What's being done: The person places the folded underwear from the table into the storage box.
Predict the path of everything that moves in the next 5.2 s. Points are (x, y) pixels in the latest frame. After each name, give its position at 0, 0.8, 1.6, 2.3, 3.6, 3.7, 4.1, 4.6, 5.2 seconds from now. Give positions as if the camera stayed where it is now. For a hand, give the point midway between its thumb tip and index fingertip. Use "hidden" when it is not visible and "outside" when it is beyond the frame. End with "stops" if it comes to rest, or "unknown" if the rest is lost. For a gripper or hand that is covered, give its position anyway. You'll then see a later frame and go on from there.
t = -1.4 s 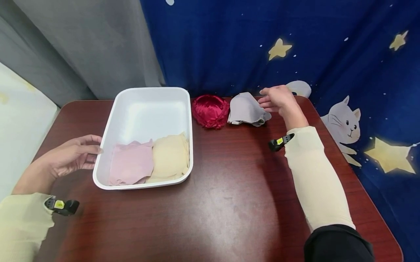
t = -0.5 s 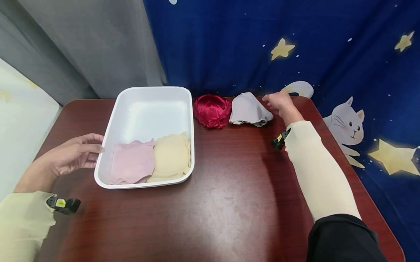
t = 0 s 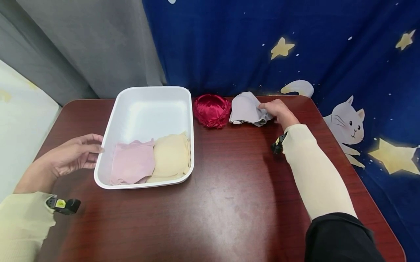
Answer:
gray folded underwear: (249, 109) (246, 110) (243, 110) (242, 109) (246, 106) (247, 105) (247, 100) (241, 97) (227, 96)
right hand: (260, 106) (259, 106) (253, 112) (253, 116) (256, 106) (257, 105) (257, 100) (252, 97) (238, 95)

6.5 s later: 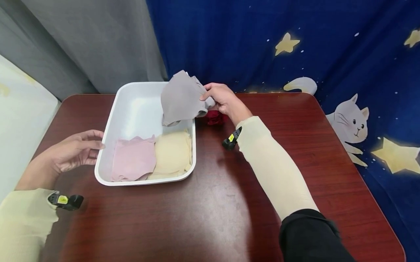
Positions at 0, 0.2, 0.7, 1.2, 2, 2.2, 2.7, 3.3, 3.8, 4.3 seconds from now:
gray folded underwear: (183, 99) (175, 102) (163, 105) (155, 106) (147, 112) (144, 113) (137, 114) (138, 116) stops
right hand: (196, 95) (188, 97) (176, 98) (168, 100) (158, 108) (158, 108) (153, 107) (147, 110) (146, 104) (146, 94)

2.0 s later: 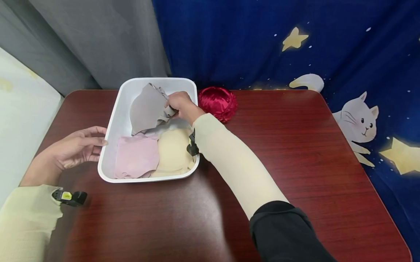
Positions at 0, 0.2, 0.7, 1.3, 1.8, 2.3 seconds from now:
gray folded underwear: (150, 109) (147, 110) (140, 111) (141, 112) stops
right hand: (161, 104) (161, 105) (157, 104) (150, 107) (149, 101) (150, 90)

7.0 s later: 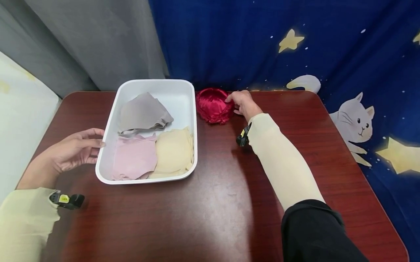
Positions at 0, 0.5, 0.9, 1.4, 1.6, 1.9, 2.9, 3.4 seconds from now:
red satin underwear: (215, 106) (215, 106) (214, 106) (214, 106) (215, 106) (216, 106) (221, 104) (217, 93)
right hand: (225, 98) (226, 97) (224, 98) (225, 97) (226, 98) (226, 98) (229, 94) (226, 81)

